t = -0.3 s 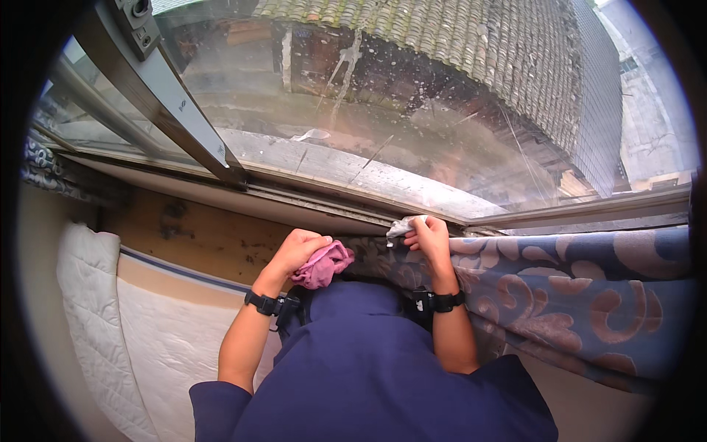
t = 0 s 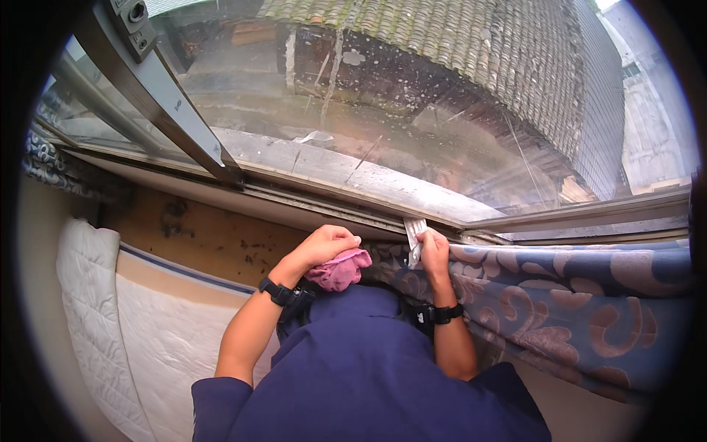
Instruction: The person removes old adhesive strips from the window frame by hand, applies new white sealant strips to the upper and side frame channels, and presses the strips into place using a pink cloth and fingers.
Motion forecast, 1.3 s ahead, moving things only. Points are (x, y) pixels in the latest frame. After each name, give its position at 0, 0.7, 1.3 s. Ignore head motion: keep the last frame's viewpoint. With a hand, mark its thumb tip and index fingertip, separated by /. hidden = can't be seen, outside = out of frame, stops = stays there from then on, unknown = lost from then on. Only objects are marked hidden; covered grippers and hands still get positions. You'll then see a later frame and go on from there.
pink cloth: (339, 270) (370, 264) (377, 257)
white adhesive strip: (414, 240) (407, 242) (408, 257)
left hand: (358, 241)/(357, 247) (390, 235)/(389, 245) (400, 227)/(402, 243)
right hand: (423, 233)/(417, 241) (414, 251)/(415, 257) (419, 276)/(427, 283)

